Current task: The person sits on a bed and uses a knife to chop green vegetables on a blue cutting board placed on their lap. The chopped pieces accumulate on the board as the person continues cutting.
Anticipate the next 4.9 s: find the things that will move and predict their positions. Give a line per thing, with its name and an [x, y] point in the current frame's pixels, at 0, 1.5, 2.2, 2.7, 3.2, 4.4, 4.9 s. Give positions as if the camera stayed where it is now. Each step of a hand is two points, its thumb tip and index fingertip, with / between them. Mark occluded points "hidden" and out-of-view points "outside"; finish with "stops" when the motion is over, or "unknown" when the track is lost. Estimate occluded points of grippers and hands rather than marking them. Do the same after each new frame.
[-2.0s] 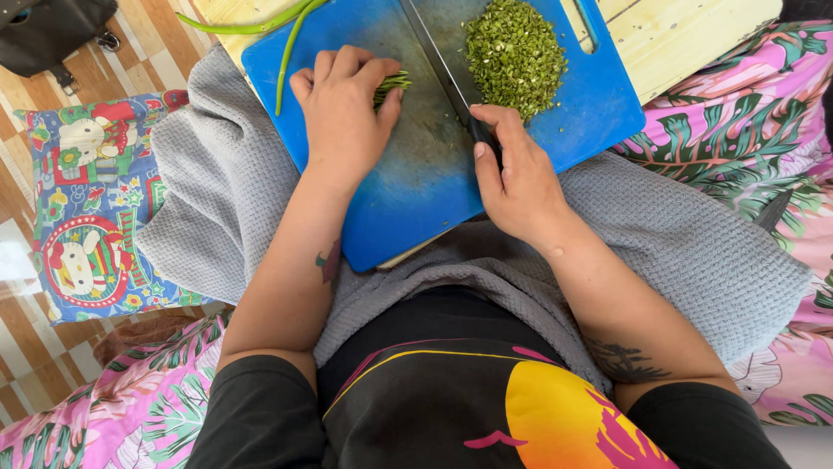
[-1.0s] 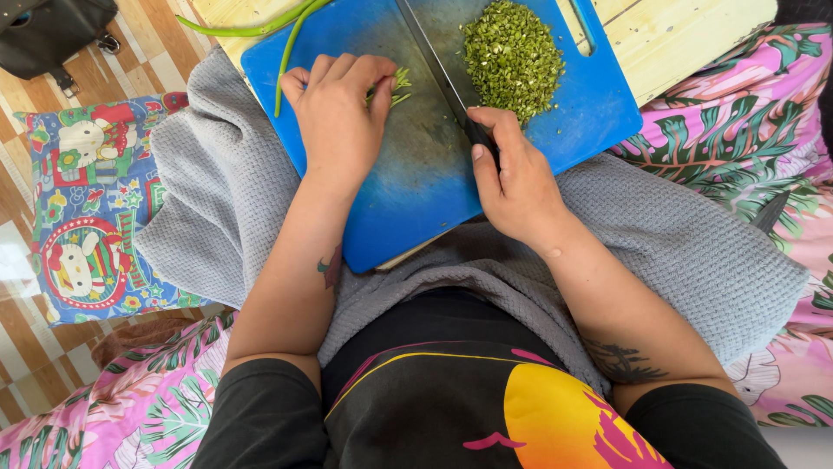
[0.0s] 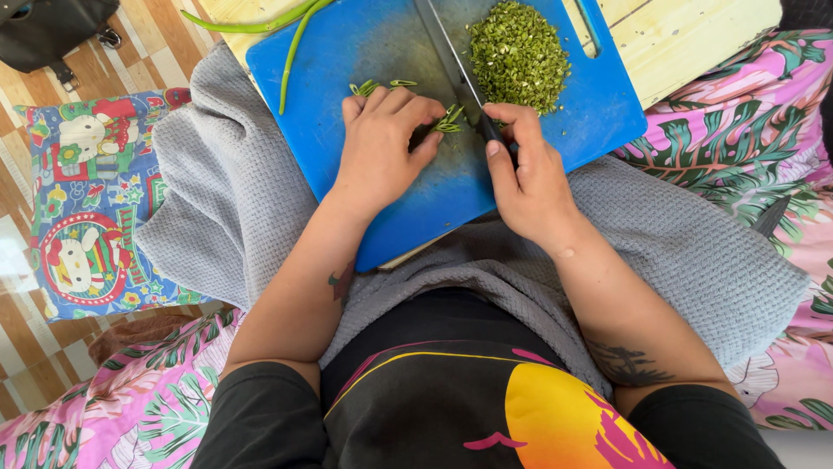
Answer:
bunch of green vegetable strips: [445, 120] [450, 141] [456, 127] [454, 127] [449, 126] [453, 130] [444, 137]
bunch of green vegetable strips: [377, 87] [377, 87] [390, 100] [367, 100] stops
left hand: [437, 139]/[439, 116] [451, 151]/[452, 133] [406, 105]/[397, 93] [453, 141]/[450, 126] [454, 139]/[445, 121] [452, 135]/[448, 126] [451, 139]/[447, 130]
right hand: [492, 141]/[489, 99] [489, 146]/[486, 108] [505, 154]/[502, 118] [496, 153]/[493, 117] [494, 145]/[493, 107] [496, 149]/[491, 110] [488, 157]/[483, 121]

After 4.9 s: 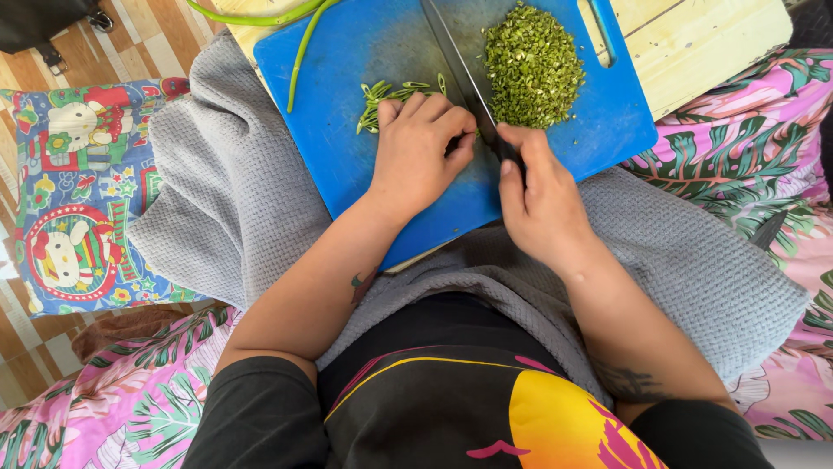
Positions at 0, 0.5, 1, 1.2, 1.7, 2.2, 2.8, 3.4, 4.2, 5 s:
black-handled kitchen knife: [474, 99] [479, 116] [481, 93] [481, 114] [484, 96] [498, 122] [490, 124] [493, 100] [493, 101] [491, 107]
bunch of green vegetable strips: [462, 141] [459, 141] [466, 137] [463, 137] [473, 141] stops
right hand: [507, 162]/[505, 127] [515, 178]/[510, 141] [513, 152]/[512, 115] [515, 175]/[512, 140] [515, 155]/[518, 118] [528, 190]/[536, 152] [516, 188]/[522, 156] [515, 160]/[522, 125] stops

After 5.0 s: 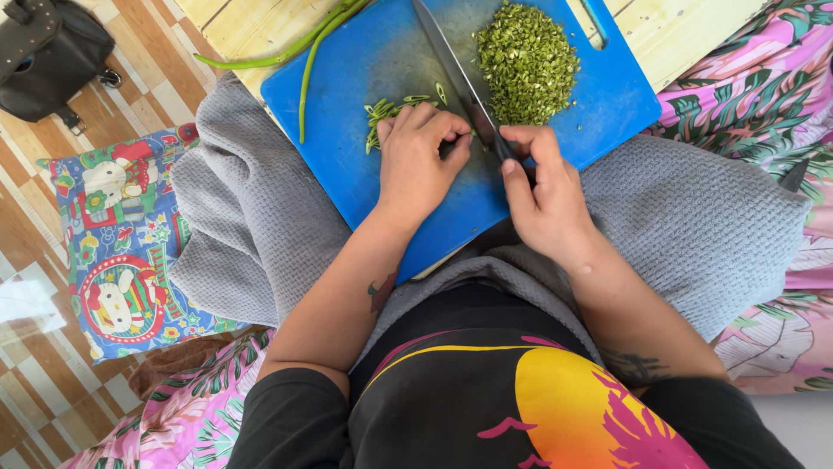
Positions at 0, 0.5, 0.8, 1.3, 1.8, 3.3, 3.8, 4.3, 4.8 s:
black-handled kitchen knife: [474, 104] [465, 91] [472, 106] [467, 92] [473, 102] [503, 108] stops
bunch of green vegetable strips: [383, 112] [383, 112] [383, 112] [383, 112] [383, 112] [383, 112] [383, 112] [368, 105] [400, 112]
left hand: [465, 143]/[463, 135] [462, 145]/[463, 134] [462, 143]/[461, 134] [462, 145]/[461, 135] [460, 143]/[463, 133] [390, 98]/[381, 59] [392, 101]/[373, 72] [389, 105]/[383, 84] [423, 118]/[413, 105]
right hand: [502, 154]/[502, 120] [490, 131]/[488, 100] [506, 161]/[503, 128] [494, 134]/[494, 102] [500, 152]/[499, 115] [526, 152]/[524, 116] [531, 161]/[530, 131] [524, 151]/[523, 116] [520, 152]/[519, 117]

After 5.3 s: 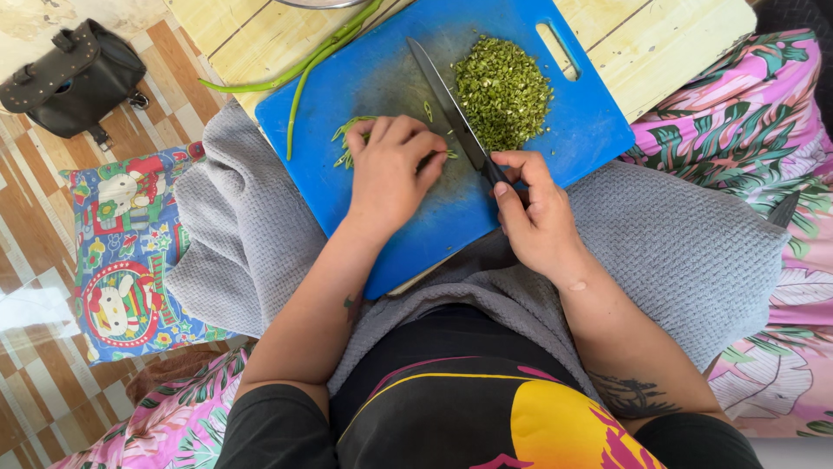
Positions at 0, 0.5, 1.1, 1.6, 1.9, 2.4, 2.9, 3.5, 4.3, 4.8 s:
black-handled kitchen knife: [466, 133] [465, 131] [463, 133] [457, 131] [462, 129] [456, 133] [459, 127] [433, 126] [444, 135] [433, 114]
bunch of green vegetable strips: [441, 154] [451, 147] [450, 147] [454, 155] [460, 153] [455, 146] [460, 142] [454, 150] [461, 151] [462, 150]
left hand: [442, 160]/[439, 152] [421, 148]/[440, 118] [443, 164]/[433, 141] [459, 170]/[449, 152] [459, 164]/[449, 153] [445, 156]/[444, 146] [445, 157]/[441, 146] [442, 157]/[439, 149] stops
right hand: [489, 174]/[487, 142] [485, 173]/[484, 138] [482, 172]/[481, 137] [478, 171]/[475, 135] [485, 174]/[484, 140] [480, 178]/[478, 144] [489, 181]/[485, 147] [460, 171]/[453, 143] [476, 186]/[472, 157] [457, 154]/[451, 122]

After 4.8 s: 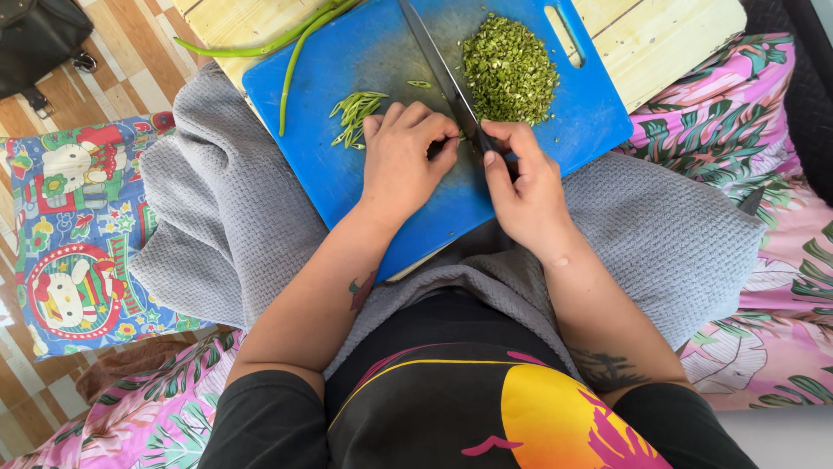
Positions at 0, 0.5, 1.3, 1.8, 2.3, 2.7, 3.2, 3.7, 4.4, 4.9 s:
black-handled kitchen knife: [458, 98] [463, 124] [462, 125] [461, 119] [461, 125] [453, 102] [459, 124] [461, 101] [478, 108] [480, 109]
bunch of green vegetable strips: [354, 115] [354, 115] [354, 115] [354, 115] [354, 115] [354, 115] [354, 115] [354, 115] [376, 123] [398, 89]
left hand: [454, 145]/[451, 138] [454, 145]/[451, 138] [455, 143]/[450, 138] [450, 144]/[449, 140] [451, 145]/[450, 140] [450, 148]/[450, 140] [450, 148]/[449, 142] [447, 147]/[452, 136] [396, 146]/[387, 129] [400, 102]/[403, 86]
right hand: [480, 141]/[477, 107] [491, 170]/[485, 137] [491, 172]/[488, 141] [489, 166]/[484, 135] [495, 176]/[490, 142] [476, 144]/[474, 111] [490, 173]/[485, 141] [486, 146]/[481, 113] [502, 158]/[501, 124] [503, 157]/[502, 122]

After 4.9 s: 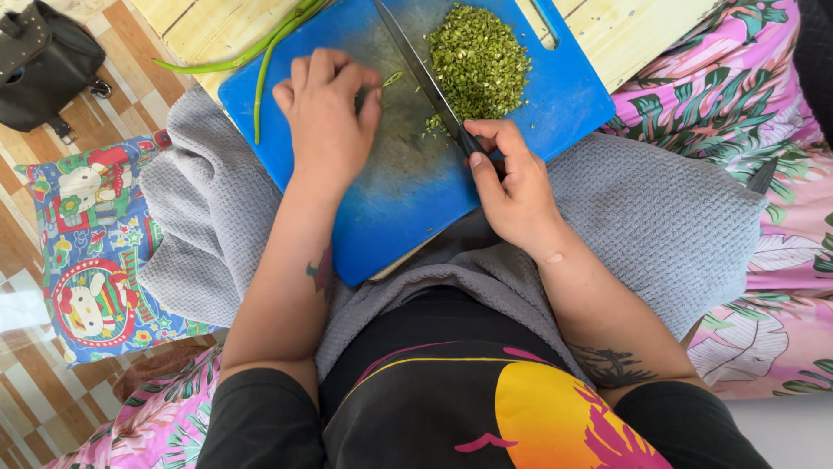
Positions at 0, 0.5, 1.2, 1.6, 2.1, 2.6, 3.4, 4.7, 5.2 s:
black-handled kitchen knife: [440, 100] [438, 101] [442, 103] [436, 105] [426, 114] [432, 81] [406, 91] [418, 110] [410, 92]
bunch of green vegetable strips: [372, 89] [371, 89] [369, 116] [420, 127] stops
left hand: [372, 101]/[372, 85] [380, 88]/[373, 86] [373, 119]/[368, 116] [417, 133]/[413, 130] [416, 134]/[412, 126] [414, 135]/[409, 130] stops
right hand: [469, 146]/[463, 112] [469, 149]/[464, 115] [469, 149]/[463, 114] [468, 156]/[464, 122] [466, 163]/[456, 133] [461, 120]/[456, 89] [438, 130]/[427, 98] [459, 160]/[450, 131] [441, 133]/[432, 103]

